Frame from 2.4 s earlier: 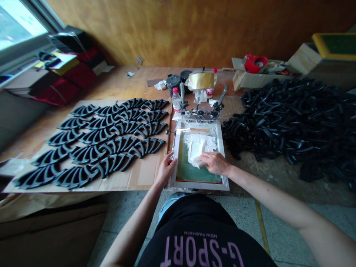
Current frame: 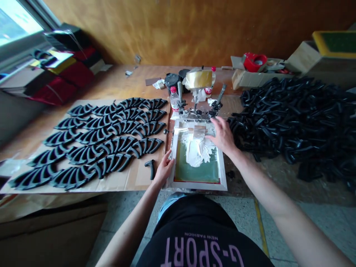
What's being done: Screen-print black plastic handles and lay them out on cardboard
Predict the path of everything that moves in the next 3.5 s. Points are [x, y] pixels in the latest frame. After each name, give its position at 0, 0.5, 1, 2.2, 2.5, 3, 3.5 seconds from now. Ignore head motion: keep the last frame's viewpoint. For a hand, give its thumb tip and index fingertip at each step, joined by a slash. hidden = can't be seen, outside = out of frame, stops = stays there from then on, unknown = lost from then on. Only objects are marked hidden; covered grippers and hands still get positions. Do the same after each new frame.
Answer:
screen-printing frame: [197, 157] [197, 156] [199, 159] [210, 111] [210, 111] [198, 156] [197, 155]
squeegee: [199, 132] [199, 149] [198, 127] hidden hidden [198, 130] [196, 155]
black plastic handle: hidden hidden hidden [235, 154] [196, 155] hidden hidden
left hand: [174, 159]/[170, 151] [175, 160]/[172, 154] [169, 153]/[170, 149] unknown
right hand: [210, 135]/[212, 124] [205, 158]/[202, 160] [205, 131]/[203, 118] [237, 155]/[231, 150] [199, 157]/[195, 156] [223, 136]/[222, 129] [204, 160]/[199, 163]

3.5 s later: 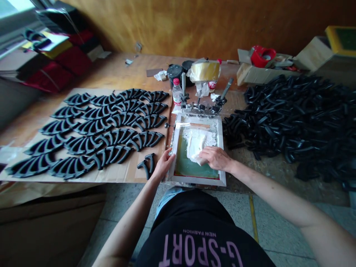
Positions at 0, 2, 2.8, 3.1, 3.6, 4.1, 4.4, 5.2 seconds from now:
screen-printing frame: [197, 151] [232, 103] [198, 150] [197, 150] [198, 151] [215, 126] [226, 106] [226, 106]
squeegee: [197, 151] hidden [200, 128] [197, 145] [197, 148] [203, 106] stops
black plastic handle: hidden [226, 145] hidden hidden hidden [198, 152] [199, 148] [133, 170]
left hand: [175, 156]/[172, 150] [148, 158]/[147, 164] [174, 156]/[169, 147] [174, 157]/[171, 149] [174, 156]/[171, 150] [152, 113]/[166, 113] [187, 144]/[192, 147] [141, 166]/[145, 173]
right hand: [205, 155]/[200, 158] [226, 148]/[227, 141] [215, 129]/[217, 116] [202, 150]/[197, 151] [199, 155]/[197, 155] [223, 130]/[225, 131] [202, 151]/[204, 153] [231, 142]/[233, 141]

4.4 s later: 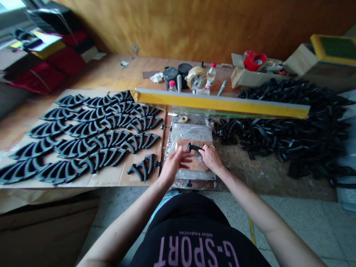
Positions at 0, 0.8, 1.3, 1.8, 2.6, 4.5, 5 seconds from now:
screen-printing frame: [217, 106] [217, 106] [217, 106] [203, 142] [193, 152] [219, 99] [219, 99]
squeegee: [198, 107] [198, 107] [198, 107] [198, 107] [187, 150] hidden hidden
black plastic handle: [195, 148] [129, 172] stops
black plastic handle: hidden [229, 144] [198, 151] hidden hidden [151, 169] [161, 167]
left hand: [183, 145]/[188, 148] [137, 168]/[141, 175] [141, 152]/[145, 157] [152, 131]/[166, 130] [169, 157]/[168, 151] [158, 171]/[163, 175] [173, 165]/[176, 170]
right hand: [198, 152]/[200, 154] [227, 143]/[228, 142] [208, 154]/[200, 150] [218, 144]/[215, 141] [199, 155]/[196, 156] unknown

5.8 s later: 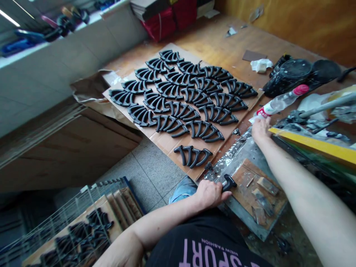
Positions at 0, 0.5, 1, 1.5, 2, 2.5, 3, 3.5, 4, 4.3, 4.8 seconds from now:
white tissue: [255, 119] [234, 129] [249, 177] [250, 191] [238, 178] [254, 174] [241, 181] [259, 181] [237, 179] [241, 171] [246, 177]
right hand: [257, 124]/[256, 123] [243, 137]/[238, 132] [249, 183]/[244, 180] [239, 187]/[240, 190] [229, 179]/[235, 182] [240, 171]/[244, 173] [230, 179]/[235, 182] [254, 173]/[253, 167] [229, 180]/[233, 178] [233, 169]/[237, 169] [237, 172]/[239, 173]

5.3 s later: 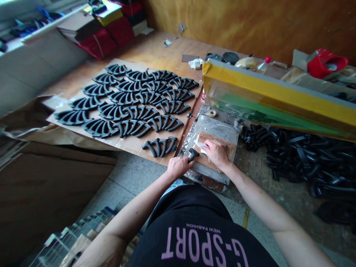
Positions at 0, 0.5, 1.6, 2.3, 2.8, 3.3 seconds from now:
screen-printing frame: [275, 100] [275, 100] [275, 100] [275, 100] [298, 112] [292, 110]
black plastic handle: [192, 155] [192, 158] [205, 158] [232, 160] [253, 162] [253, 162]
white tissue: [202, 147] [192, 148] [256, 160] [270, 175] [228, 161] [226, 155]
left hand: [193, 163]/[186, 163] [193, 163]/[186, 163] [208, 167]/[200, 166] [230, 137]/[227, 128] [211, 69]/[222, 52] [221, 146]/[220, 142]
right hand: [202, 147]/[203, 149] [192, 151]/[195, 150] [260, 157]/[258, 155] [276, 175]/[276, 172] [232, 160]/[228, 155] [226, 152]/[225, 147]

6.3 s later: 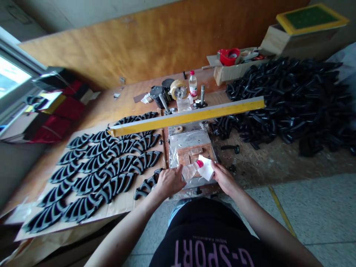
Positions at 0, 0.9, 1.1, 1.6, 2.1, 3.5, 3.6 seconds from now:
screen-printing frame: [190, 119] [190, 119] [190, 119] [190, 119] [190, 119] [197, 159] [197, 159]
squeegee: [184, 106] [184, 106] [184, 106] [184, 106] [184, 106] [187, 127] [187, 130]
clear plastic bottle with red cap: [186, 174] [188, 179] [176, 178] hidden hidden [158, 117] [158, 117]
left hand: [183, 181]/[181, 172] [186, 190]/[181, 179] [182, 184]/[176, 173] unknown
right hand: [211, 162]/[205, 162] [213, 160]/[206, 160] [210, 157]/[201, 158] [205, 161]/[203, 160] [205, 163]/[205, 162] [189, 130]/[187, 119] [187, 133]/[187, 126]

